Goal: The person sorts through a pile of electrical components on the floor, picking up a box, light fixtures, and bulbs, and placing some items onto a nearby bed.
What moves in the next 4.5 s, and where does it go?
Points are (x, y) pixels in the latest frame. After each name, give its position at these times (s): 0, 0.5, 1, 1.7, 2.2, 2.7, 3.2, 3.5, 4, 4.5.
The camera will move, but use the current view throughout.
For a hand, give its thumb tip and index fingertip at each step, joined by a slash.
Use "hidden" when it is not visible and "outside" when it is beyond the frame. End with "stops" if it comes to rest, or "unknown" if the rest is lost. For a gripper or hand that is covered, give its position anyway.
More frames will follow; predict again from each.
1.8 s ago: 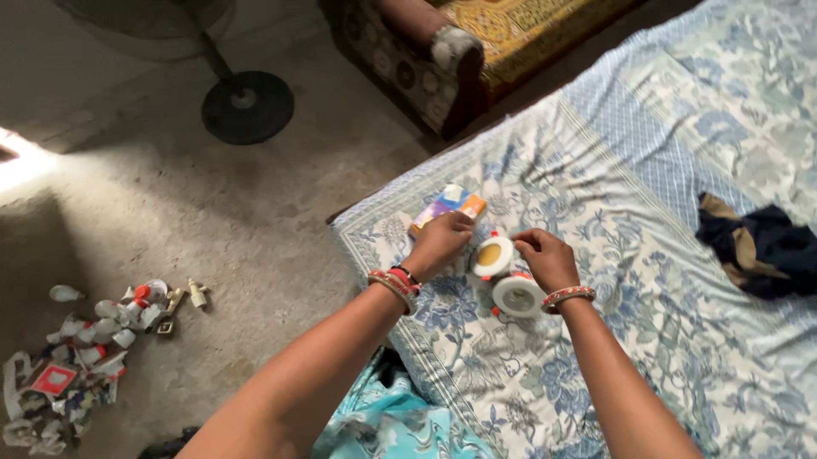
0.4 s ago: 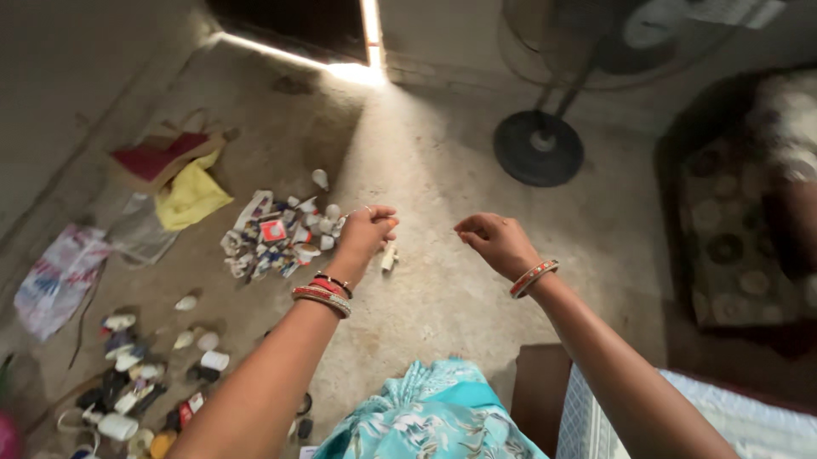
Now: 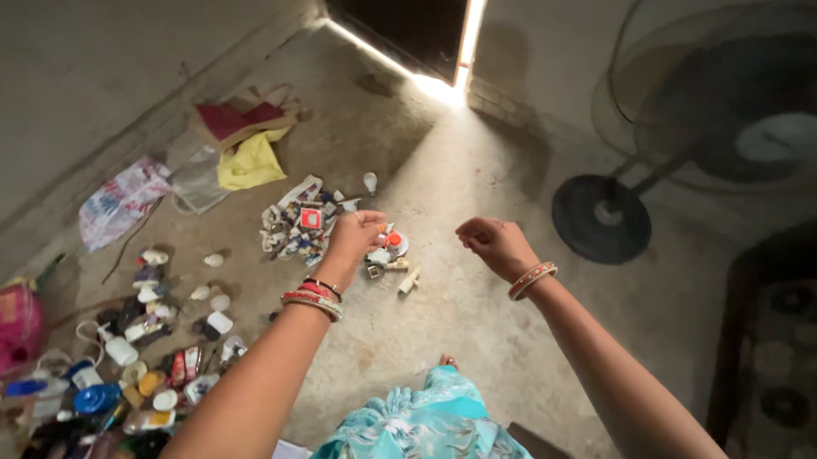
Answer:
white downlight with silver centre: hidden hidden (387, 214) (387, 214) (399, 181) (405, 162) (415, 108) (431, 90) (553, 62) (710, 132)
left hand: (380, 229)/(383, 220) (374, 234)/(372, 227) (374, 216)/(375, 213) (406, 214)/(405, 214) (409, 217)/(408, 217) (402, 207)/(393, 206) (402, 185)/(398, 180) (407, 175)/(402, 169) (447, 187)/(437, 177) (544, 182)/(537, 169)
right hand: (463, 238)/(459, 233) (456, 209)/(452, 208) (428, 202)/(425, 204) (425, 209)/(424, 211) (416, 221)/(421, 218) (425, 211)/(424, 210) (431, 182)/(428, 179) (441, 175)/(438, 172) (487, 187)/(485, 181) (589, 190)/(587, 183)

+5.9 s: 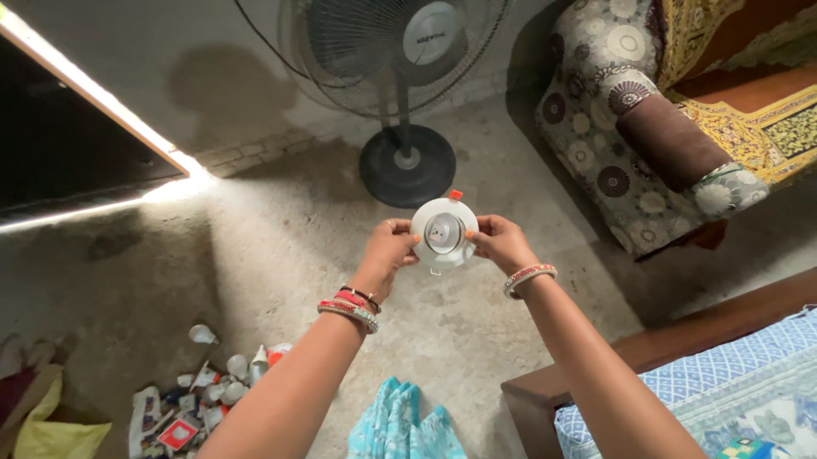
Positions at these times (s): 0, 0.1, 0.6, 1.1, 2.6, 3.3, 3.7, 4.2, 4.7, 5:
white downlight with silver centre: (444, 232) (452, 233) (459, 247) (463, 263) (468, 273) stops
colourful cardboard box: hidden hidden hidden hidden hidden (730, 450) outside (580, 289) (513, 280) (516, 283)
left hand: (419, 236)/(416, 227) (424, 235)/(426, 230) (442, 247)/(446, 242) (451, 267)/(456, 255) (519, 266)/(530, 254) (662, 402)/(682, 364) outside (567, 290)/(556, 260) (501, 280)/(506, 275) (501, 291)/(507, 282)
right hand: (468, 231)/(468, 224) (475, 232)/(475, 226) (477, 251)/(479, 244) (476, 267)/(480, 263) (527, 257)/(533, 240) (718, 446)/(770, 449) outside (552, 320)/(583, 303) (500, 297)/(521, 287) (504, 308)/(521, 293)

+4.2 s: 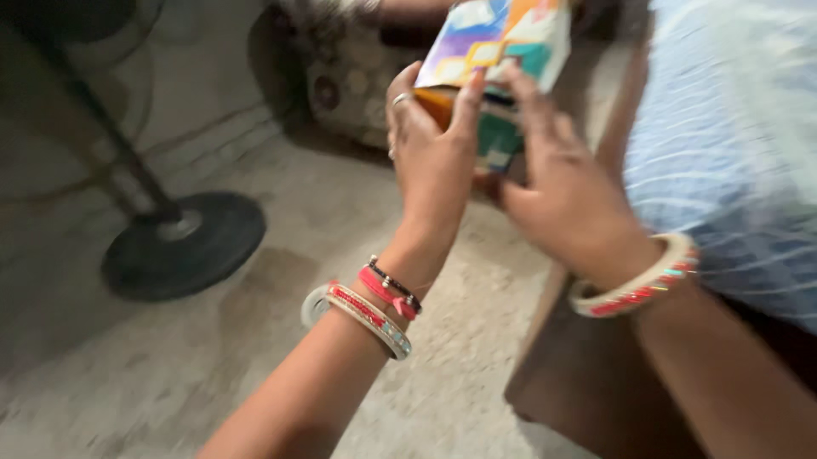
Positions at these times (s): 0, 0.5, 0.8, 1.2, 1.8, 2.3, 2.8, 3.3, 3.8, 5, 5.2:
colourful cardboard box: (492, 74) (387, 280) (394, 289) (391, 293) (391, 277) stops
white downlight with yellow centre: hidden hidden hidden hidden outside outside outside (503, 96) (323, 286) (348, 304) (348, 304)
left hand: (472, 77)/(417, 67) (370, 283)/(374, 276) (381, 306)/(383, 294) (381, 294)/(374, 288) (697, 53)/outside outside outside (483, 75)/(488, 74) (320, 276)/(316, 271) (406, 143)/(412, 124) (660, 65)/(657, 12)
right hand: (485, 180)/(519, 67) (384, 313)/(403, 279) (400, 332)/(409, 294) (404, 325)/(414, 293) (701, 175)/(756, 53) outside outside (544, 92)/(555, 54) (345, 285)/(354, 278) (419, 143)/(413, 119) (671, 76)/outside

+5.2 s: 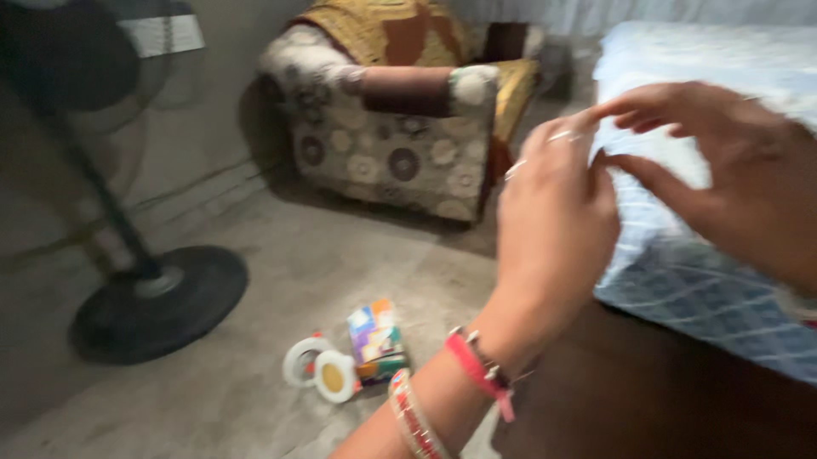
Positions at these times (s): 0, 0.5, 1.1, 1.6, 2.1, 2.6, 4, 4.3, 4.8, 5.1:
white downlight with silver centre: (305, 362) (305, 362) (305, 362) (305, 362) (305, 362) (305, 362) (305, 362) (268, 348) (294, 343) (299, 342)
white downlight with deep silver reflector: hidden outside outside (405, 194) (322, 375) (307, 375) (262, 348) (293, 333) (322, 339) (327, 342)
left hand: (599, 158)/(591, 116) outside outside (382, 159)/(401, 157) (309, 360)/(313, 351) (308, 385)/(307, 379) (254, 385)/(234, 378) (274, 370)/(266, 355) (290, 365)/(281, 350) (290, 367)/(283, 348)
right hand: (609, 164)/(603, 107) outside outside (401, 229)/(401, 138) (331, 366)/(334, 351) (317, 378)/(322, 363) (285, 350)/(285, 340) (309, 334)/(314, 327) (337, 342)/(343, 335) (343, 343)/(348, 340)

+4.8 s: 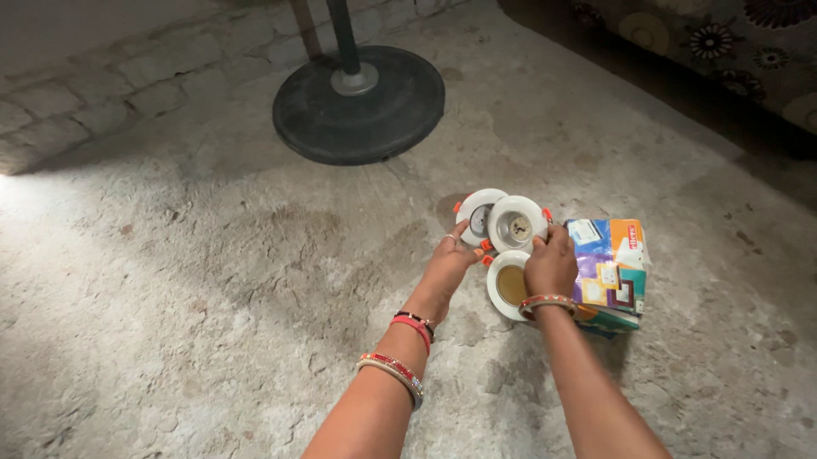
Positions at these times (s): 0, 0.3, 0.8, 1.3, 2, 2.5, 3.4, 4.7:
white downlight with orange back: hidden hidden outside outside outside outside outside (366, 254)
left hand: (480, 253)/(469, 222) (480, 256)/(473, 222) (445, 240)/(432, 229) (187, 315)/(176, 299) outside outside outside (389, 264)/(393, 244)
right hand: (538, 240)/(549, 233) (542, 242)/(548, 240) (486, 225)/(485, 211) (230, 308)/(226, 295) (126, 451)/(133, 427) outside outside (391, 256)/(397, 227)

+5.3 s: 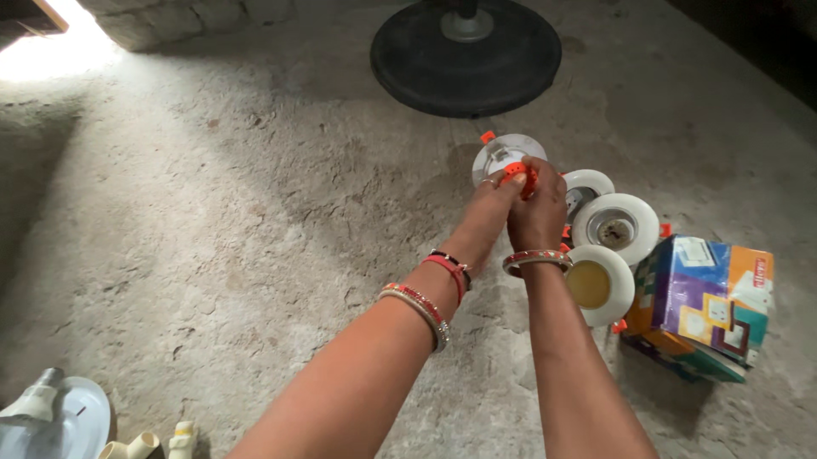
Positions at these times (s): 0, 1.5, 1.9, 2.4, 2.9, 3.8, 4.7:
white downlight with orange back: (509, 166) (435, 226) (435, 226) hidden hidden hidden hidden
left hand: (517, 178)/(527, 174) (117, 244)/(144, 212) outside outside outside outside outside
right hand: (513, 182)/(529, 160) (225, 233)/(223, 216) (41, 316)/(53, 294) outside outside outside outside

